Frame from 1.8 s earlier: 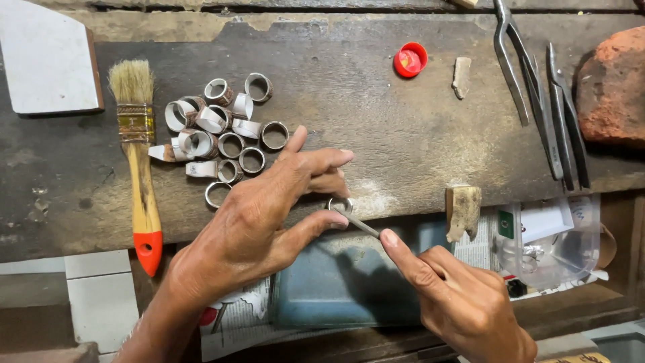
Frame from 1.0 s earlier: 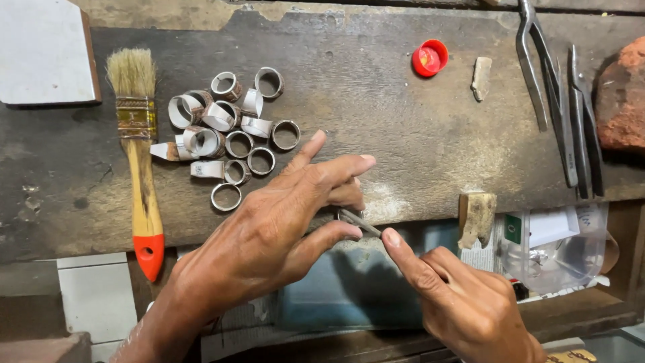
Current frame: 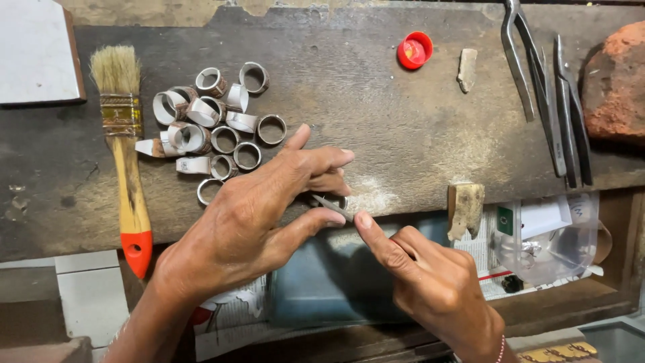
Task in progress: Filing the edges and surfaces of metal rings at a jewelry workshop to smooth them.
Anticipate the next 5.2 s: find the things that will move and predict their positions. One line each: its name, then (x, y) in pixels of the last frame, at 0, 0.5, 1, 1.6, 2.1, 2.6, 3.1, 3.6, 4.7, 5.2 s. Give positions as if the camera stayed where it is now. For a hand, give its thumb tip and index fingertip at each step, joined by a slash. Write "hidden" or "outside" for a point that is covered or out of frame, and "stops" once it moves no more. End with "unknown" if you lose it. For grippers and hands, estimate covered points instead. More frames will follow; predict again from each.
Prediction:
slim metal hand file: (340, 211) (342, 214) (382, 215) (361, 222) (358, 212) (355, 207) (356, 207) (360, 213) (352, 211) (385, 201)
left hand: (341, 219)/(346, 155) (339, 212)/(347, 149) (342, 225)/(343, 151) (338, 217)/(344, 150) (334, 213)/(342, 146) (337, 217)/(338, 145) (336, 215)/(339, 143) (335, 216)/(343, 149) (337, 217)/(345, 158) (344, 225)/(341, 153)
right hand: (415, 241)/(364, 219) (384, 239)/(367, 213) (449, 252)/(408, 225) (425, 254)/(388, 230) (421, 248)/(387, 220) (424, 238)/(383, 216) (421, 238)/(386, 215) (439, 244)/(391, 224) (404, 240)/(373, 217) (438, 236)/(413, 215)

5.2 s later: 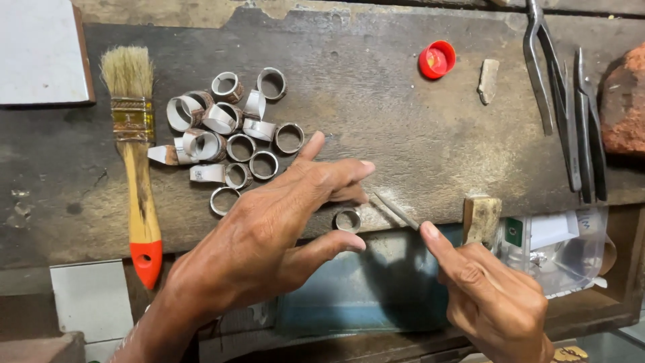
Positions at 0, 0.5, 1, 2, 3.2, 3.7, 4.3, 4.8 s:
slim metal hand file: (401, 213) (380, 236) (371, 225) (366, 225) (349, 215) (353, 219) (372, 236) (375, 229)
left hand: (364, 240)/(366, 167) (355, 231)/(369, 168) (353, 233)/(367, 171) (350, 232)/(365, 171) (363, 230)/(373, 163) (358, 229)/(374, 165) stops
right hand: (456, 250)/(432, 229) (440, 270)/(414, 249) (447, 254)/(403, 232) (440, 257)/(397, 234) (397, 242)/(375, 218) (407, 254)/(383, 225) (434, 273)/(405, 248) (440, 266)/(408, 241)

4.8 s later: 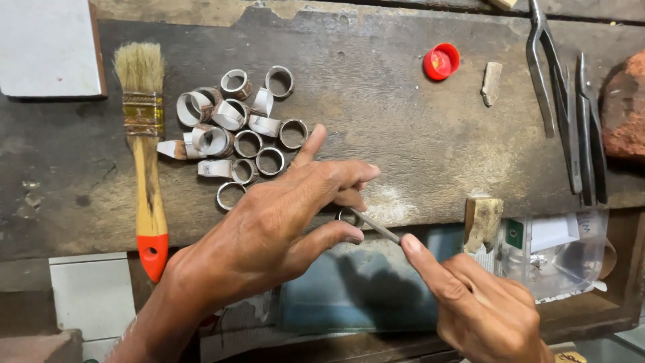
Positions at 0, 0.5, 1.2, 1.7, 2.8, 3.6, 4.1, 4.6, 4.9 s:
slim metal hand file: (380, 228) (375, 228) (364, 218) (358, 211) (358, 212) (356, 212) (360, 210) (368, 219) (360, 205)
left hand: (361, 231)/(374, 171) (358, 229)/(372, 173) (360, 227)/(375, 171) (358, 227)/(377, 170) (358, 229)/(375, 173) (357, 217)/(369, 169) (359, 224)/(373, 173) (364, 230)/(376, 176) (361, 225)/(377, 173)
right hand: (444, 266)/(413, 241) (431, 263)/(404, 240) (420, 248)/(389, 225) (406, 239)/(377, 216) (415, 240)/(381, 216) (412, 242)/(383, 217) (423, 239)/(382, 216) (435, 252)/(394, 229) (401, 234)/(381, 210)

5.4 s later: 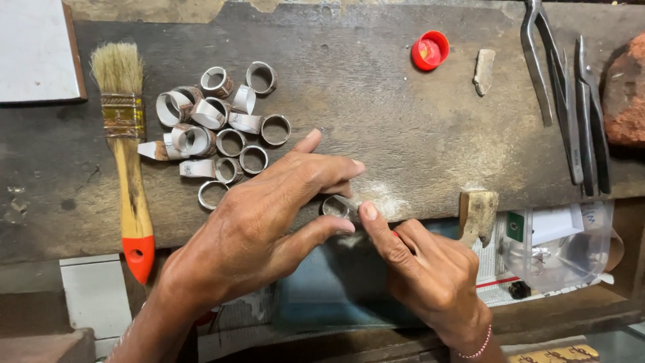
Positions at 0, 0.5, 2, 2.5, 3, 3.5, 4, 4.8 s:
silver metal ring: (335, 208) (336, 207) (325, 218) (328, 218) (324, 220) (328, 217) (327, 218) (334, 220)
slim metal hand file: (350, 203) (348, 204) (368, 232) (337, 210) (342, 213) (349, 211) (352, 212) (345, 210)
left hand: (349, 225)/(359, 168) (349, 225)/(356, 167) (336, 231)/(351, 173) (335, 229)/(344, 164) (337, 233)/(341, 161) (338, 233)/(341, 156) (340, 234)/(342, 156) (339, 230)/(344, 162)
right hand: (401, 231)/(368, 209) (398, 233)/(365, 210) (428, 268)/(403, 247) (401, 240)/(358, 215) (399, 242)/(369, 216) (420, 238)/(379, 215) (421, 238)/(386, 222) (408, 238)/(362, 217)

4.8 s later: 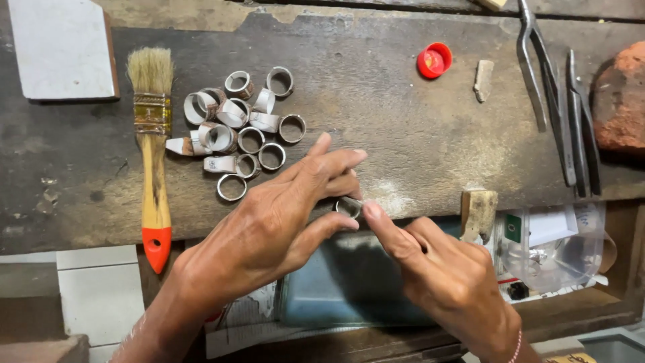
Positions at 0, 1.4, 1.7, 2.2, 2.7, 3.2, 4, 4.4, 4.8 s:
slim metal hand file: (356, 203) (363, 213) (369, 212) (370, 217) (373, 221) (369, 221) (362, 210) (357, 203) (350, 204)
right hand: (414, 229)/(372, 208) (419, 246)/(386, 223) (441, 241)/(398, 223) (437, 248)/(401, 228) (433, 252)/(402, 231) (440, 249)/(398, 230) (422, 236)/(387, 215) (412, 227)/(372, 205) (399, 225)/(364, 206)

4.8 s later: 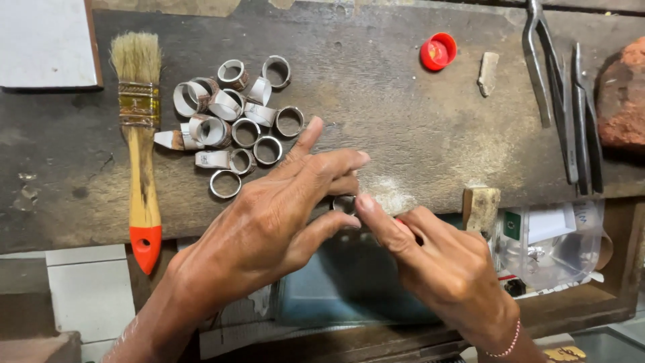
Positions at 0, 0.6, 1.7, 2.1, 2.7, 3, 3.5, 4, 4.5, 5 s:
slim metal hand file: (351, 199) (360, 204) (396, 214) (395, 211) (379, 221) (360, 207) (353, 201) (346, 198) (349, 195) (363, 202)
right hand: (402, 222)/(366, 201) (423, 232)/(382, 209) (446, 247)/(428, 229) (440, 246)/(428, 228) (426, 255)/(410, 235) (415, 239)/(383, 216) (406, 225)/(374, 205) (401, 221)/(362, 199) (405, 224)/(370, 200) (421, 222)/(391, 201)

